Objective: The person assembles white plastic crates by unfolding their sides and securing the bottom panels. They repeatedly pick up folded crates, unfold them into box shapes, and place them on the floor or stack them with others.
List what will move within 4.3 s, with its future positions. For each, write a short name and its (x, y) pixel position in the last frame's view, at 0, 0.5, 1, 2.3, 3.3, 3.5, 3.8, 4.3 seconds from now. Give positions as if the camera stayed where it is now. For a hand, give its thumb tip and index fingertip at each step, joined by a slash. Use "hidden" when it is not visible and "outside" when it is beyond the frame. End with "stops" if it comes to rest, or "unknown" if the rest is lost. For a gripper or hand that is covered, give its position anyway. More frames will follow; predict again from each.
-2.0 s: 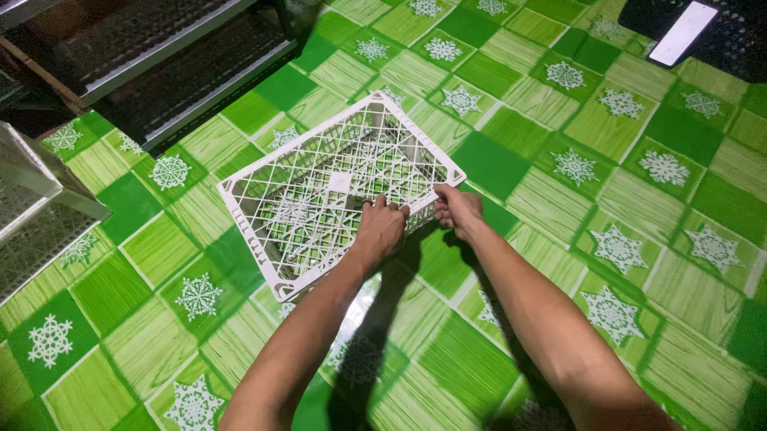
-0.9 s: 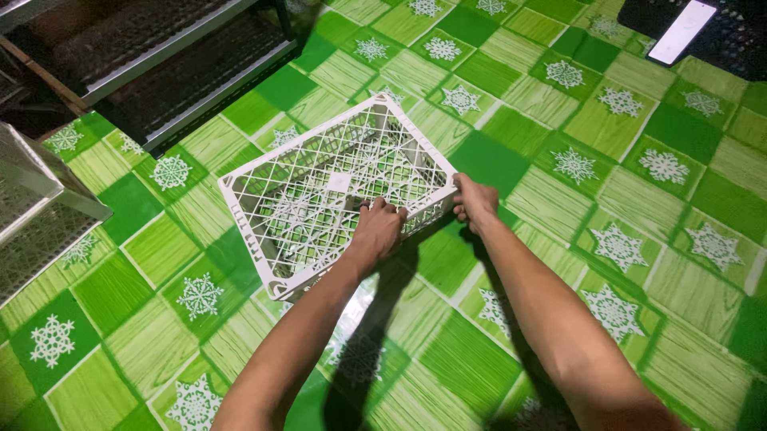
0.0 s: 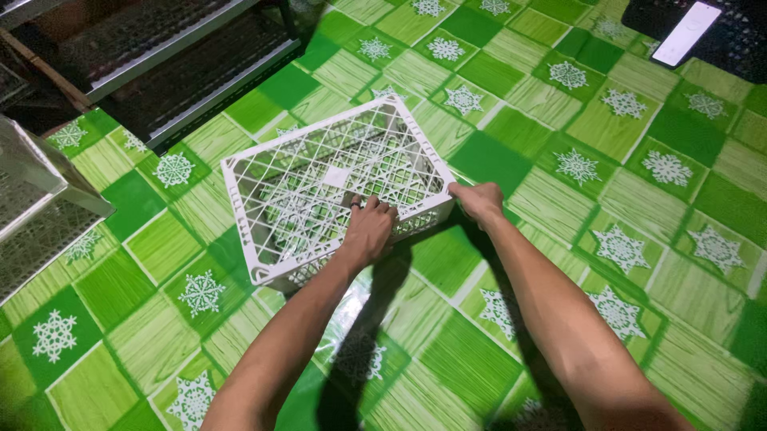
white lattice crate lid: (336, 178) (343, 151) (343, 153) (340, 155) (339, 161) (339, 162) (337, 163) (332, 158)
white plastic crate: (342, 195) (345, 169) (346, 171) (344, 172) stops
left hand: (387, 249)/(392, 218) (363, 236)/(373, 197) (397, 234)/(402, 217) (431, 239)/(403, 221) (386, 269)/(381, 266) (381, 272)/(378, 268) (379, 273)/(372, 268) (376, 271)/(362, 266)
right hand: (451, 188)/(464, 205) (418, 222)/(428, 234) (418, 226)/(426, 237) (426, 186)/(431, 194) (449, 163)/(451, 171) (451, 162)/(453, 172) (450, 167)/(451, 173) (453, 156)/(454, 164)

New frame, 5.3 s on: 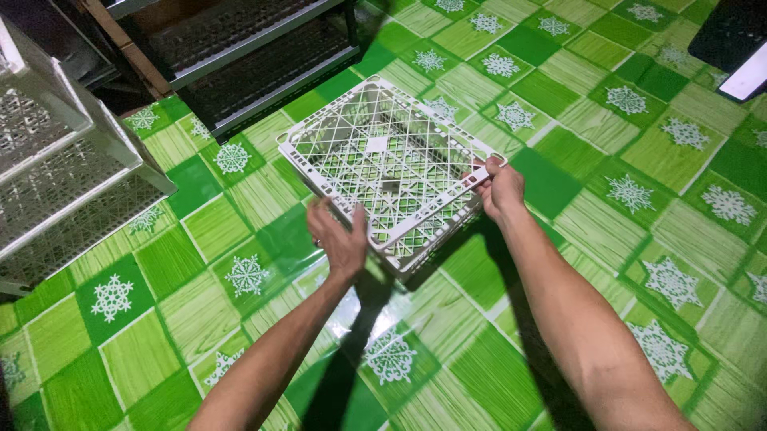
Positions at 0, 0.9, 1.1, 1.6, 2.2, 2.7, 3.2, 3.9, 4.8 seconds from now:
white lattice crate lid: (378, 146) (436, 142) (469, 141) (540, 148) (617, 171) (654, 200) (662, 213) (666, 212) (676, 212)
left hand: (361, 207)/(330, 199) (385, 183)/(373, 170) (406, 185)/(394, 170) (471, 184)/(461, 172) (535, 208)/(518, 202) (553, 224)/(539, 219) (553, 227)/(542, 217) (557, 239)/(546, 219) (529, 216)/(527, 195)
right hand: (491, 160)/(488, 158) (535, 183)/(536, 178) (565, 200)/(569, 203) (624, 226)/(627, 225) (678, 262)/(687, 260) (687, 290)/(696, 294) (683, 302)/(688, 305) (670, 303)/(691, 308) (599, 226)/(622, 215)

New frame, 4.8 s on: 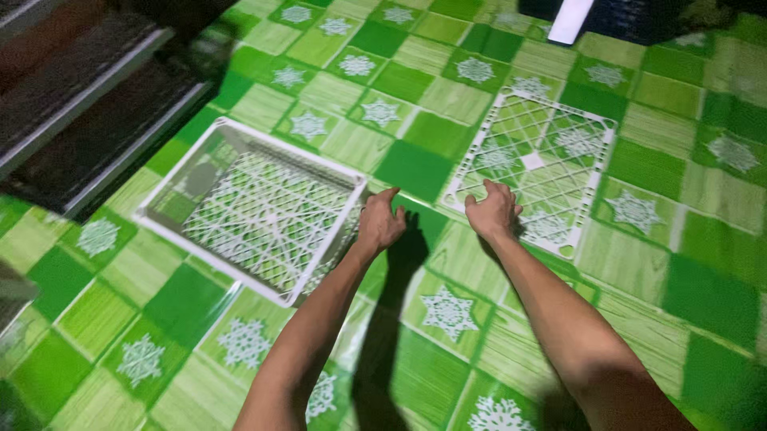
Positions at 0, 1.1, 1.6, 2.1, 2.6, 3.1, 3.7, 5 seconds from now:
white plastic crate: (258, 210) (271, 207) (278, 193) (349, 150) (474, 135) (554, 142) (638, 165) (700, 201)
left hand: (401, 209)/(395, 188) (307, 264)/(249, 280) (294, 274)/(248, 262) (316, 226)/(310, 202) (417, 192)/(413, 183) (478, 185)/(476, 171) (554, 197)/(547, 179) (608, 235)/(595, 209)
right hand: (468, 197)/(486, 179) (361, 181)/(380, 164) (376, 177)/(387, 170) (444, 178)/(452, 180) (557, 194)/(577, 200) (625, 214)/(645, 224) (707, 253)/(726, 267) (762, 297)/outside

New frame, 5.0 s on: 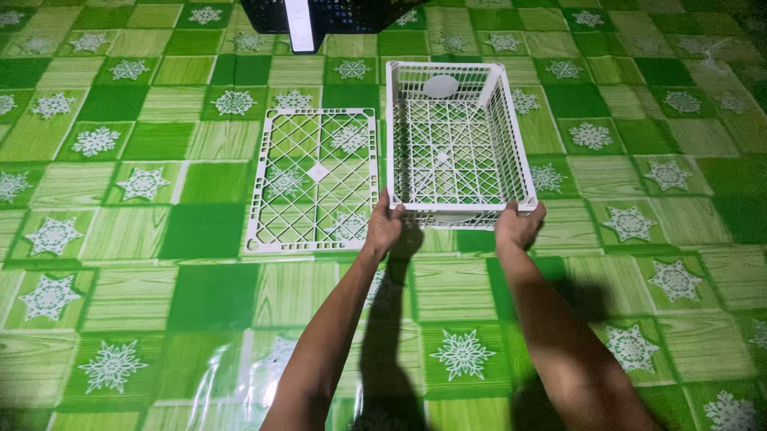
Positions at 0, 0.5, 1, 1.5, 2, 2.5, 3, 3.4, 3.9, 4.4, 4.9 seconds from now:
left hand: (400, 209)/(384, 191) (384, 208)/(364, 192) (280, 220)/(265, 205) (30, 294)/(21, 282) outside unknown
right hand: (512, 204)/(543, 205) (463, 185)/(513, 168) (336, 187)/(344, 168) (105, 253)/(104, 215) outside unknown

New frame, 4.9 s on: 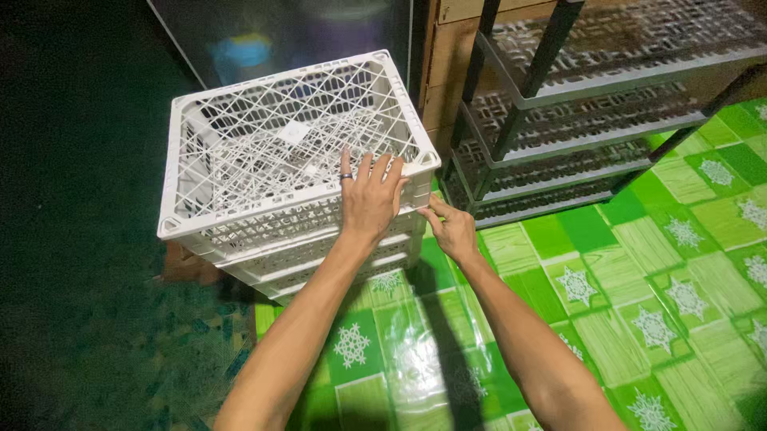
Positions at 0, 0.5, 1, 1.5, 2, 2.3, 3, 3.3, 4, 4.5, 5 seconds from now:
white plastic crate with lattice lid: (300, 153) (305, 154) (309, 154) (309, 156) (314, 144) (323, 139) (319, 141) (320, 141) (320, 147) (314, 148) (305, 155)
left hand: (404, 182)/(400, 160) (409, 182)/(406, 160) (415, 181)/(410, 160) (353, 202)/(342, 176) (219, 254)/(187, 237) (228, 254)/(216, 242) (236, 242)/(231, 244) (233, 243)/(221, 236) (243, 249)/(228, 244) (237, 249)/(223, 242) (208, 231)/(240, 221)
right hand: (423, 211)/(424, 196) (427, 211)/(430, 197) (430, 215)/(439, 199) (395, 226)/(406, 219) (290, 241)/(296, 236) (255, 246)/(261, 240) (234, 245)/(239, 238) (241, 247)/(247, 240) (274, 195)/(298, 198) (265, 193)/(310, 212) (273, 201)/(293, 208)

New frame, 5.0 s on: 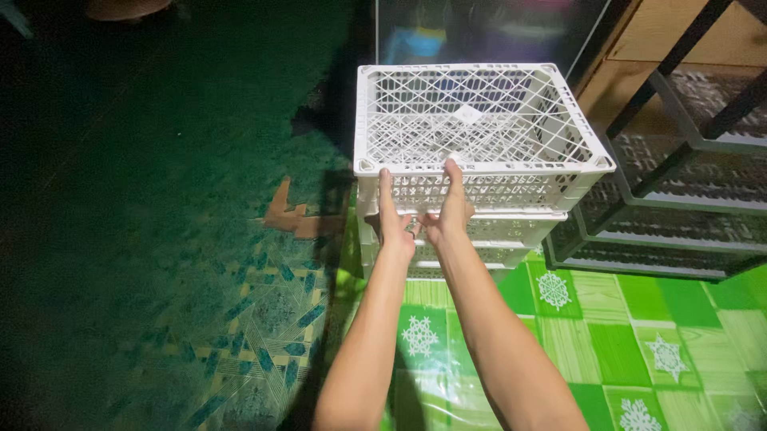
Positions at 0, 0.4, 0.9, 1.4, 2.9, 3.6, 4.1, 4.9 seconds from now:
white plastic crate with lattice lid: (470, 135) (472, 138) (471, 128) (467, 138) (516, 221) (630, 319) (687, 332) outside
left hand: (382, 178)/(387, 182) (404, 171)/(403, 175) (402, 157)/(390, 160) (409, 168)/(412, 173) (441, 262)/(424, 258) (531, 345)/(518, 329) (573, 370)/(558, 355) outside
right hand: (450, 163)/(446, 178) (459, 170)/(446, 179) (468, 157)/(452, 163) (466, 171)/(454, 173) (582, 294)/(579, 300) outside/(677, 413) outside outside

